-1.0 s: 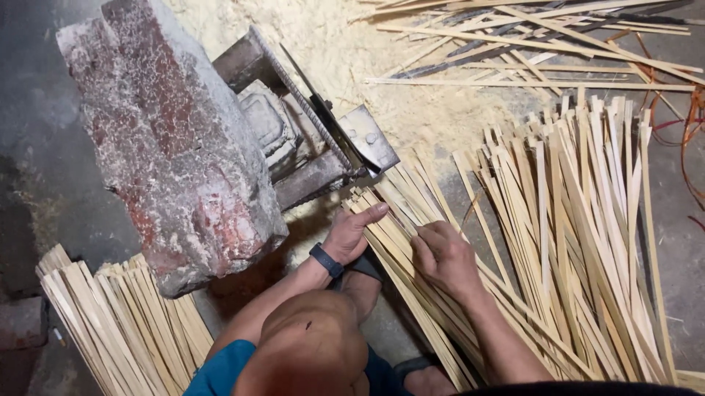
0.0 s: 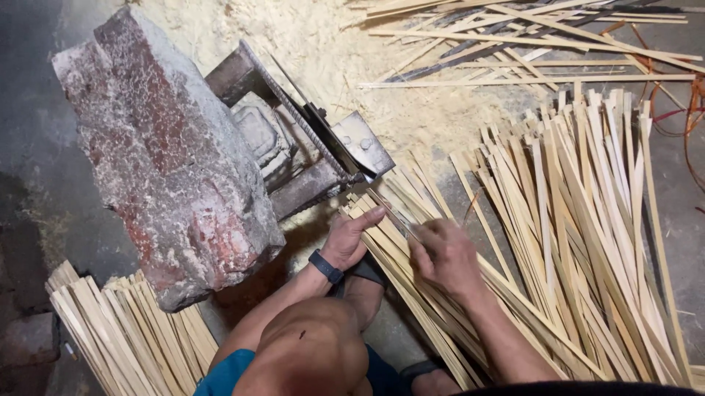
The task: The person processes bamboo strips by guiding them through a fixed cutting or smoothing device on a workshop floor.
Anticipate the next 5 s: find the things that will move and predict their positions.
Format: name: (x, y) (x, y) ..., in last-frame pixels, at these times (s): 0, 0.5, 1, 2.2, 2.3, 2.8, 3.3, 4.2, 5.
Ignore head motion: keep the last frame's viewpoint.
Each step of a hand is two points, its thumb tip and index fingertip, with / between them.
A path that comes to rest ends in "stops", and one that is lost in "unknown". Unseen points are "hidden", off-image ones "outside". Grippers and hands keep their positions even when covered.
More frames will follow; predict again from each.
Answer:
thin bamboo strip: hidden hidden hidden hidden hidden hidden (435, 263) (446, 276) (441, 268)
right hand: (416, 239)/(416, 224) (385, 201)/(384, 190) (411, 235)/(409, 227) (414, 234)/(413, 226) (410, 228)/(409, 219) (398, 215)/(394, 201) (401, 226)/(400, 213) (418, 245)/(417, 233) (402, 217)/(396, 214)

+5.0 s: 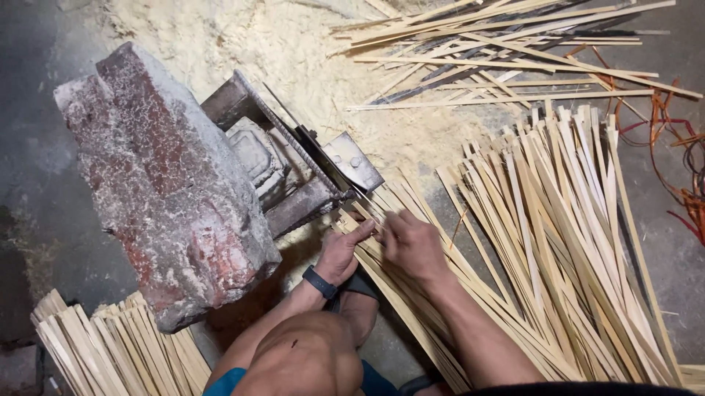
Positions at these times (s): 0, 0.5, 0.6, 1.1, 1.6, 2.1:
thin bamboo strip: (430, 271) (465, 273) hidden hidden hidden hidden
right hand: (389, 223)/(384, 220) (429, 241)/(425, 238) (420, 247)/(419, 236) (403, 244)/(402, 237) (389, 228)/(387, 215) (394, 223)/(392, 216)

